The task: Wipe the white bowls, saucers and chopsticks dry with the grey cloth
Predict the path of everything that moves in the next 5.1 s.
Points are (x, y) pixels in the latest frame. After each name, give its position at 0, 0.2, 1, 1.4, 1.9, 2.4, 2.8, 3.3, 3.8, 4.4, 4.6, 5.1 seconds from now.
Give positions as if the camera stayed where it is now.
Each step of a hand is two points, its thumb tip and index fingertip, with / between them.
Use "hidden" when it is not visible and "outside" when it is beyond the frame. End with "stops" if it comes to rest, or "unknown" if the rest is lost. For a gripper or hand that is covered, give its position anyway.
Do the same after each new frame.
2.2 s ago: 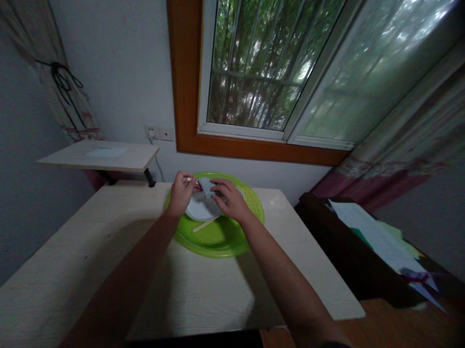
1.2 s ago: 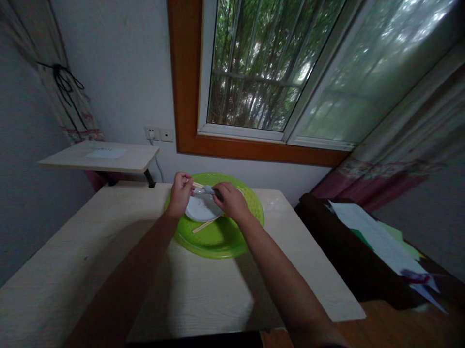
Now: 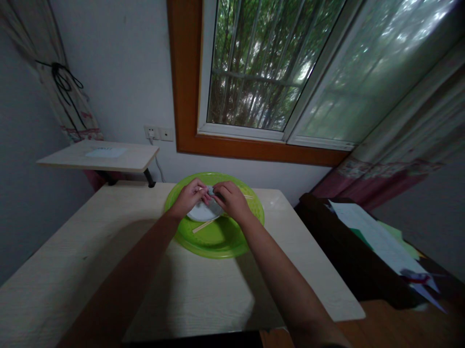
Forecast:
pair of wooden chopsticks: (225, 193) (218, 191) (207, 188) (206, 187) (204, 185) (202, 183) (206, 187) (198, 183) (204, 187) (204, 187) (203, 186) (197, 184)
left hand: (209, 189)/(205, 190) (206, 185)/(202, 187) (207, 187)/(202, 187) (204, 184)/(200, 185) (208, 189)/(202, 186) (186, 175)/(182, 175) (206, 185)/(201, 185) (180, 175)/(176, 175) (206, 186)/(200, 185) (197, 181)/(193, 180) (209, 189)/(203, 187) (181, 176)/(175, 176)

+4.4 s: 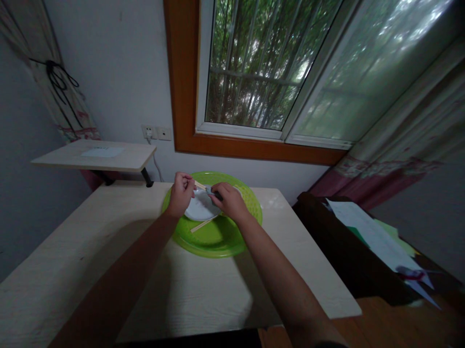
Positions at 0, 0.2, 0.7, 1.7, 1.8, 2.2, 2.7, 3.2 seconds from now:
grey cloth: (212, 191) (211, 192) (213, 192) (218, 194) (223, 197) (243, 211) (243, 223) (246, 218)
pair of wooden chopsticks: (202, 187) (200, 186) (195, 183) (192, 183) (194, 183) (204, 206) (216, 231) (217, 233)
left hand: (194, 181)/(190, 179) (206, 188)/(201, 186) (178, 176)/(173, 175) (173, 177)/(165, 173) (177, 175)/(169, 172) (178, 184)/(175, 186) (193, 222)/(187, 229) (198, 236)/(196, 238)
right hand: (210, 196)/(211, 194) (210, 197)/(209, 194) (211, 195)/(211, 194) (219, 198)/(218, 195) (223, 199)/(222, 197) (240, 215)/(239, 213) (245, 227)/(242, 226) (248, 222)/(246, 220)

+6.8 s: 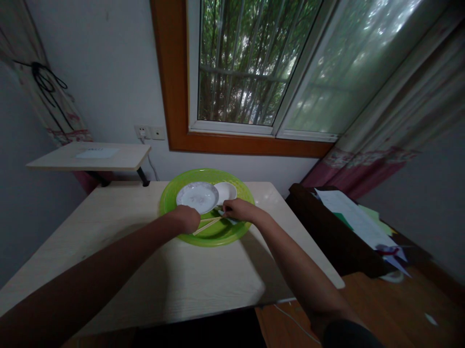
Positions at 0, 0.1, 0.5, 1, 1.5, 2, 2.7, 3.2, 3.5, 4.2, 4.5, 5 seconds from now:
grey cloth: (227, 215) (228, 215) (231, 201) (224, 196) (218, 201) (224, 185) (201, 195) (203, 199) (213, 199) (196, 196) (206, 203) (212, 205)
pair of wooden chopsticks: hidden hidden (204, 204) (214, 200) (208, 192) (213, 197) (199, 192) (196, 189) (198, 188) (194, 189) (193, 189) (196, 191)
right hand: (226, 216)/(225, 213) (227, 215)/(226, 212) (228, 195)/(230, 196) (222, 189)/(222, 190) (219, 192)/(220, 192) (223, 173)/(224, 174) (202, 194)/(201, 191) (207, 194)/(207, 191) (218, 195)/(218, 193) (195, 193)/(196, 190) (209, 199)/(210, 196) (213, 203)/(214, 200)

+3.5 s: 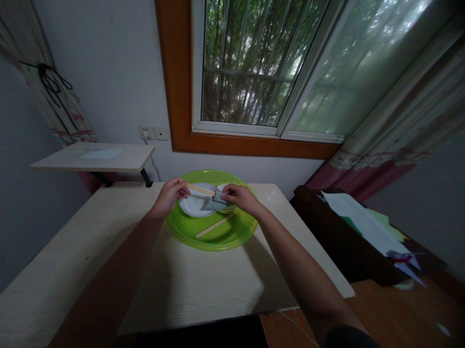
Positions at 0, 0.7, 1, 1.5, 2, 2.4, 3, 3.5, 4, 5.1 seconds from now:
grey cloth: (217, 201) (201, 198) (211, 205) (216, 208) (204, 205) (213, 210) (212, 215) (201, 208) (204, 210) (204, 211)
pair of wooden chopsticks: (203, 190) (199, 191) (197, 191) (200, 193) (216, 210) (201, 197) (204, 200) (215, 213) (194, 193) (193, 193)
left hand: (187, 182)/(185, 186) (192, 185)/(187, 189) (184, 179)/(179, 184) (186, 180)/(181, 185) (198, 190)/(193, 195) (189, 180)/(185, 187) (192, 181)/(189, 188) (198, 187)/(192, 195) (179, 175)/(176, 182) (178, 175)/(176, 181)
right hand: (222, 197)/(223, 195) (199, 195)/(201, 192) (214, 202)/(214, 198) (218, 206)/(219, 202) (201, 198)/(204, 195) (212, 206)/(214, 202) (213, 210)/(214, 205) (201, 198)/(204, 195) (204, 203)/(206, 199) (203, 202)/(207, 198)

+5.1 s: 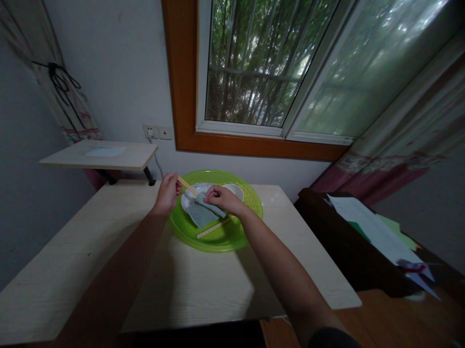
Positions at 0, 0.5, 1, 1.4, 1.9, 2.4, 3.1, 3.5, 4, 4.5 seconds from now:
pair of wooden chopsticks: (195, 192) (213, 213) (195, 194) (209, 209) (200, 199) (196, 194) (201, 198) (197, 195) (210, 209) (197, 194)
left hand: (180, 174)/(178, 180) (201, 187)/(196, 193) (186, 177)/(183, 182) (196, 185)/(193, 189) (191, 180)/(189, 186) (185, 179)/(184, 182) (191, 182)/(189, 184) (187, 180)/(184, 182) (199, 187)/(195, 192) (186, 179)/(183, 183)

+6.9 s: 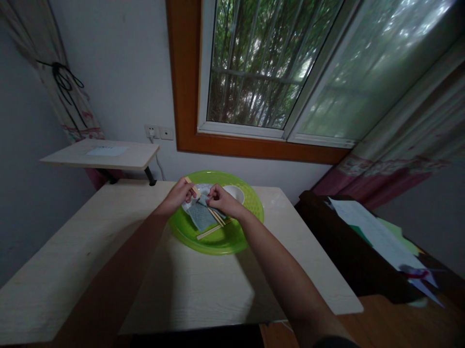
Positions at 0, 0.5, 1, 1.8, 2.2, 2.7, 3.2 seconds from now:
pair of wooden chopsticks: (205, 203) (189, 191) (202, 201) (194, 195) (206, 203) (197, 196) (206, 204)
left hand: (194, 183)/(192, 186) (170, 177)/(168, 179) (193, 183)/(191, 186) (177, 177)/(174, 180) (197, 185)/(194, 187) (182, 179)/(180, 181) (198, 186)/(196, 189)

